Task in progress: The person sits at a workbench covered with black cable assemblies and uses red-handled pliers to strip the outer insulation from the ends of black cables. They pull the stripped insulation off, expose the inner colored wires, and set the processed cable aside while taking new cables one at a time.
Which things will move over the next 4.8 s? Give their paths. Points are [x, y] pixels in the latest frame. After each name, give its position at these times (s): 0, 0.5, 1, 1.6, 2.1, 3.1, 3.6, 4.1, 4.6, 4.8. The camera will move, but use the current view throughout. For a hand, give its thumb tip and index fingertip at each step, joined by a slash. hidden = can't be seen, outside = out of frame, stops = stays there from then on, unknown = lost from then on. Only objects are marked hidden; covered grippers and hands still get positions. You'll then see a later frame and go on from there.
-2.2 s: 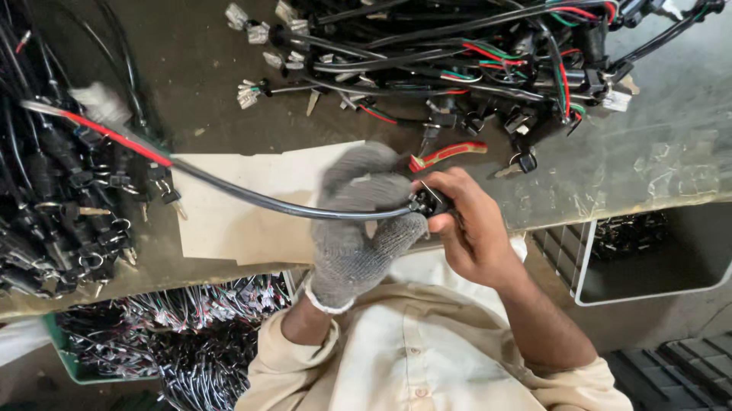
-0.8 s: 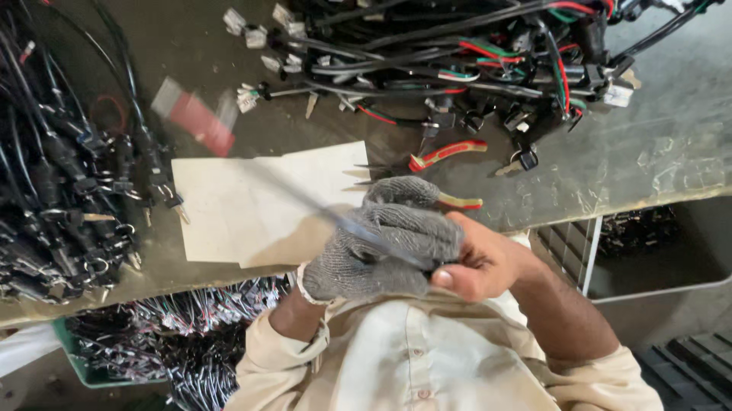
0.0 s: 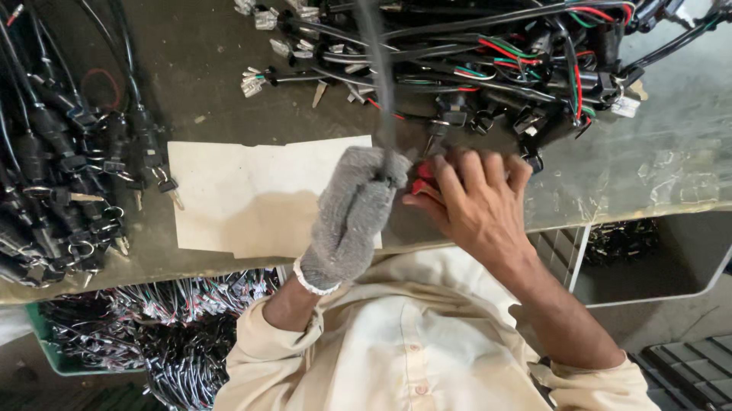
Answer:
black cable assembly with key switch: [382, 82] [531, 138] [520, 131] [507, 110] [511, 113] [147, 57] stops
red-handled pliers: [423, 180] [461, 194] [452, 198] [459, 216] [449, 210] [466, 174] stops
black cable assembly with key switch: hidden hidden hidden hidden hidden hidden hidden hidden [573, 25] [551, 63]
left hand: [379, 191]/[389, 169] [413, 232]/[426, 176] [407, 263]/[412, 188] [406, 223]/[405, 183] [420, 233]/[415, 169] [248, 145]/[157, 102] [430, 206]/[428, 150] [446, 210]/[458, 162] [486, 220]/[462, 133] [452, 196]/[443, 139]
right hand: [410, 200]/[444, 156] [446, 201]/[451, 181] [422, 202]/[445, 177] [448, 225]/[464, 206] [427, 217]/[443, 194] [523, 72]/[547, 40] [508, 40]/[531, 15] [608, 5]/[615, 10] [566, 94]/[545, 100] [541, 127]/[498, 131]

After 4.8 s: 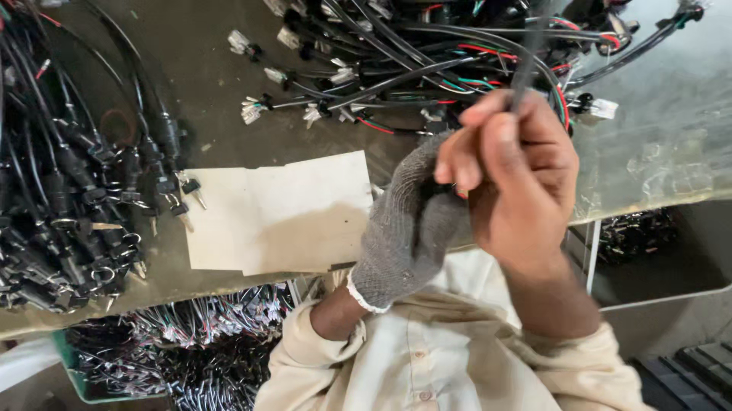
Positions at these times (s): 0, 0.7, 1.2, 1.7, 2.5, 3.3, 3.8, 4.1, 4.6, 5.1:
red-handled pliers: [446, 180] [446, 180] [446, 180] [446, 180] [446, 180] [446, 180] [446, 180] [441, 181] [512, 185] [449, 206]
black cable assembly with key switch: [524, 71] [318, 215] [601, 315] [402, 117] [269, 207] [284, 195] [390, 102] [344, 99] [496, 112] [528, 146]
left hand: [446, 203]/[433, 149] [354, 228]/[361, 207] [526, 334]/[527, 316] [404, 211]/[418, 192] [435, 232]/[415, 197] [434, 261]/[448, 215] [433, 228]/[443, 194] [390, 201]/[402, 168] [416, 245]/[427, 209] [404, 253]/[405, 179]
right hand: [516, 131]/[479, 138] [382, 257]/[379, 226] [716, 347]/[630, 237] [438, 219]/[421, 160] [454, 224]/[442, 189] [435, 241]/[402, 226] [446, 227]/[443, 188] [426, 225]/[453, 165] [464, 210]/[454, 185] [409, 205]/[453, 194]

